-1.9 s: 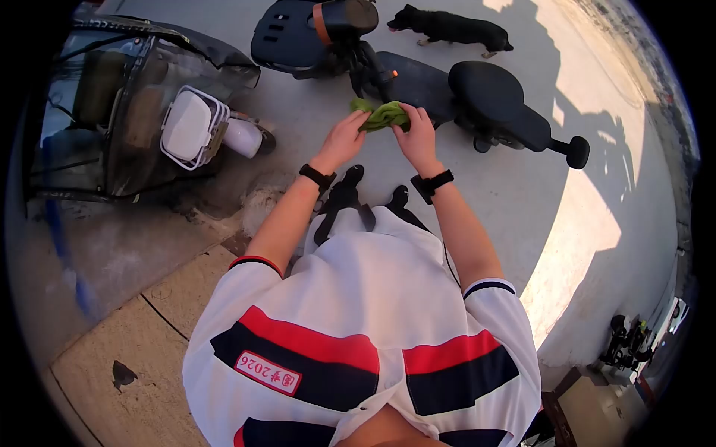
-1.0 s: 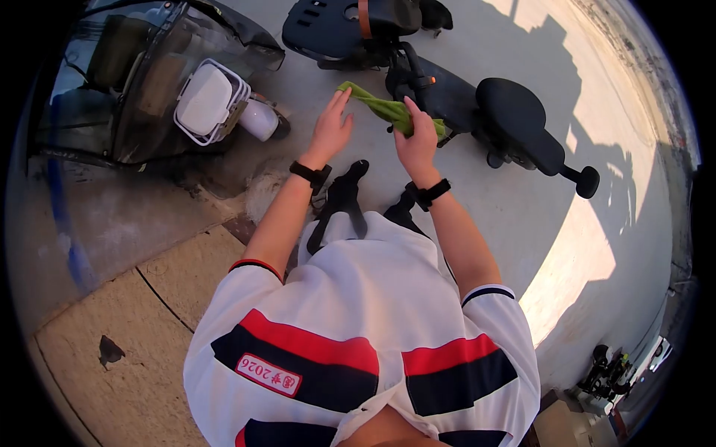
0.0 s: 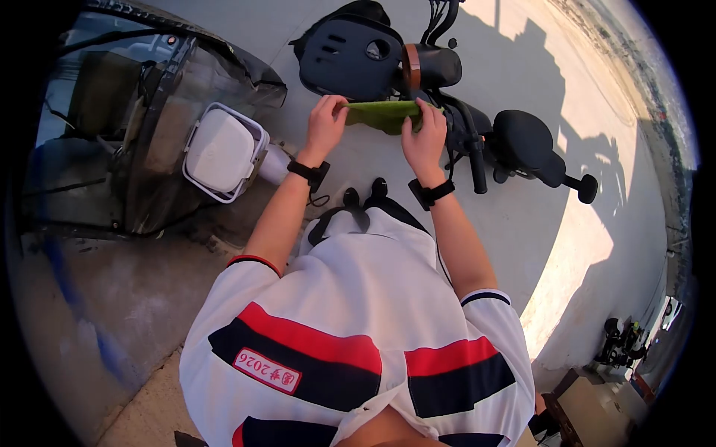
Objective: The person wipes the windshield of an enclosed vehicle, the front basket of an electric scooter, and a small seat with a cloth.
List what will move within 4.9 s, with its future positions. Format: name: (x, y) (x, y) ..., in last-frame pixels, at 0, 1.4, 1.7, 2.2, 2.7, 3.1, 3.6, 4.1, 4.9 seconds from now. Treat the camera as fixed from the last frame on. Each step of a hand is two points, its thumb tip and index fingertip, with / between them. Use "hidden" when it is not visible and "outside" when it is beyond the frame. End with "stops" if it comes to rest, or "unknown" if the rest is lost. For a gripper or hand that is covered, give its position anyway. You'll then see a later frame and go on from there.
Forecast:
green cleaning cloth: (383, 115) (365, 63) (391, 65) (434, 77) (402, 61) (393, 64) (369, 83) (249, 144) (126, 177)
left hand: (345, 107)/(344, 102) (336, 54)/(337, 50) (370, 40)/(371, 35) (426, 77)/(440, 67) (368, 60)/(372, 50) (353, 68)/(349, 67) (324, 101)/(320, 101) (217, 165)/(215, 165) (130, 193)/(111, 204)
right hand: (409, 118)/(419, 99) (391, 73)/(397, 69) (421, 85)/(426, 78) (460, 99)/(465, 94) (412, 61)/(417, 45) (412, 59)/(428, 45) (388, 75)/(388, 56) (277, 109)/(272, 104) (142, 158)/(125, 145)

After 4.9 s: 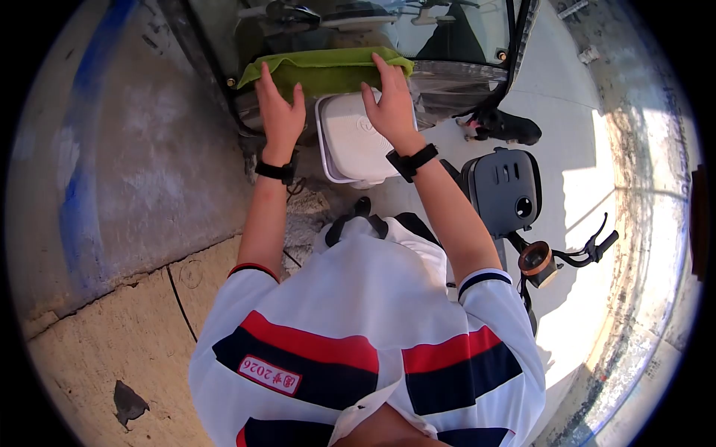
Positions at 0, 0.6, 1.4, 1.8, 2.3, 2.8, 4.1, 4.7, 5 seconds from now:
green cleaning cloth: (324, 70) (410, 56) (302, 79) (365, 62) (465, 57) (340, 52) (488, 58) (496, 78) (486, 65)
left hand: (300, 85)/(265, 63) (386, 77)/(377, 37) (281, 98)/(247, 75) (340, 86)/(311, 52) (435, 74)/(425, 33) (305, 80)/(269, 57) (464, 74)/(469, 45) (469, 69)/(476, 53) (455, 69)/(457, 48)
right hand: (366, 86)/(376, 55) (437, 64)/(468, 43) (335, 92)/(325, 59) (399, 81)/(412, 47) (492, 75)/(514, 54) (379, 57)/(373, 23) (511, 61)/(534, 47) (521, 87)/(533, 74) (510, 54)/(533, 47)

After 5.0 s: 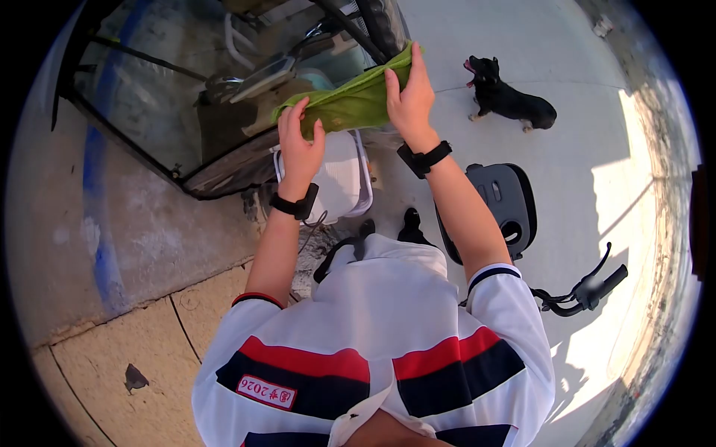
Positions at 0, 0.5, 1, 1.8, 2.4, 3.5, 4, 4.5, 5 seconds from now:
green cleaning cloth: (349, 103) (367, 116) (272, 147) (228, 172) (287, 159) (467, 379) (462, 385) (454, 388) (471, 378)
left hand: (317, 122)/(308, 100) (334, 129)/(337, 109) (248, 169)/(237, 151) (221, 181)/(206, 167) (271, 165)/(258, 142) (471, 336)/(474, 335) (476, 371)/(494, 374) (458, 383)/(475, 395) (471, 367)/(495, 374)
right hand: (387, 70)/(417, 44) (403, 111)/(420, 84) (298, 143)/(289, 117) (252, 169)/(231, 153) (340, 172)/(328, 152) (472, 403)/(476, 407) (452, 403)/(455, 406) (438, 404)/(439, 407) (461, 387)/(469, 394)

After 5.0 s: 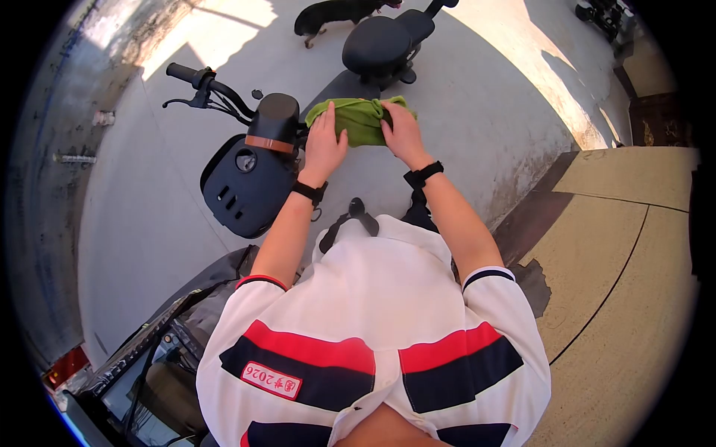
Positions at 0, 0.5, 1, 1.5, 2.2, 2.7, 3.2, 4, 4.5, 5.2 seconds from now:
green cleaning cloth: (359, 121) (390, 121) (415, 112) (395, 95) (425, 76) (466, 63) (465, 25) (419, 11) (413, 27) (388, 48)
left hand: (344, 132)/(330, 102) (393, 125)/(393, 98) (407, 118)/(401, 95) (366, 98)/(345, 79) (399, 94)/(396, 90) (447, 74)/(443, 74) (441, 25)/(437, 24) (391, 18)/(388, 20) (390, 40)/(387, 41) (367, 60)/(351, 59)
right hand: (384, 120)/(384, 104) (425, 119)/(423, 111) (454, 117)/(452, 108) (429, 85)/(431, 78) (439, 51)/(436, 48) (476, 42)/(474, 39) (483, 22)/(482, 19) (441, 4)/(442, 3) (431, 15)/(430, 15) (410, 37)/(406, 32)

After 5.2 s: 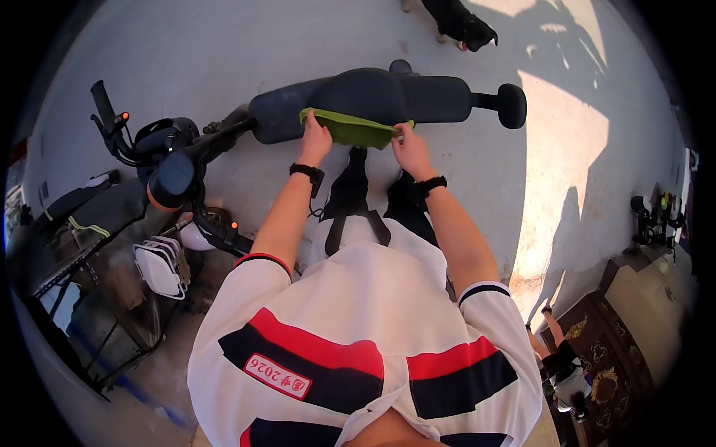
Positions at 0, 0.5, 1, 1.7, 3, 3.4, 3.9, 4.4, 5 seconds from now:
green cleaning cloth: (358, 131) (354, 126) (391, 130) (385, 124) (233, 250) (221, 247) (218, 235) (245, 250) (235, 259)
left hand: (324, 127)/(312, 111) (327, 119)/(323, 104) (361, 128)/(360, 112) (345, 151)/(338, 150) (221, 255)/(212, 251) (218, 242)/(199, 230) (221, 230)/(221, 218) (239, 262)/(239, 256) (220, 259)/(216, 249)
right hand: (393, 139)/(397, 128) (394, 126)/(397, 117) (435, 121)/(440, 117) (430, 116)/(436, 113) (259, 251)/(257, 236) (239, 255)/(235, 241) (234, 256)/(227, 244) (276, 265)/(281, 257) (260, 269)/(267, 261)

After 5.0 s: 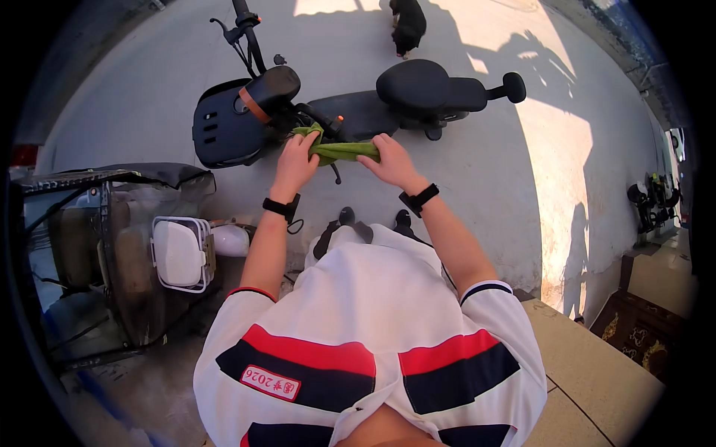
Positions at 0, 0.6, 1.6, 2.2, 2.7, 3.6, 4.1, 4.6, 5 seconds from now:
green cleaning cloth: (337, 150) (332, 148) (346, 144) (338, 156) (361, 171) (317, 171) (308, 154) (310, 134) (312, 134)
left hand: (314, 154)/(315, 139) (298, 161)/(286, 154) (336, 137)/(345, 124) (319, 164)/(319, 158) (338, 176)/(337, 170) (265, 180)/(263, 181) (265, 148)/(263, 147) (303, 137)/(298, 125) (301, 133)/(298, 119)
right hand: (364, 159)/(374, 149) (363, 133)/(363, 121) (372, 162)/(373, 145) (348, 153)/(342, 126) (378, 163)/(367, 148) (340, 144)/(332, 119) (329, 134)/(322, 114) (323, 122)/(318, 105) (324, 124)/(319, 105)

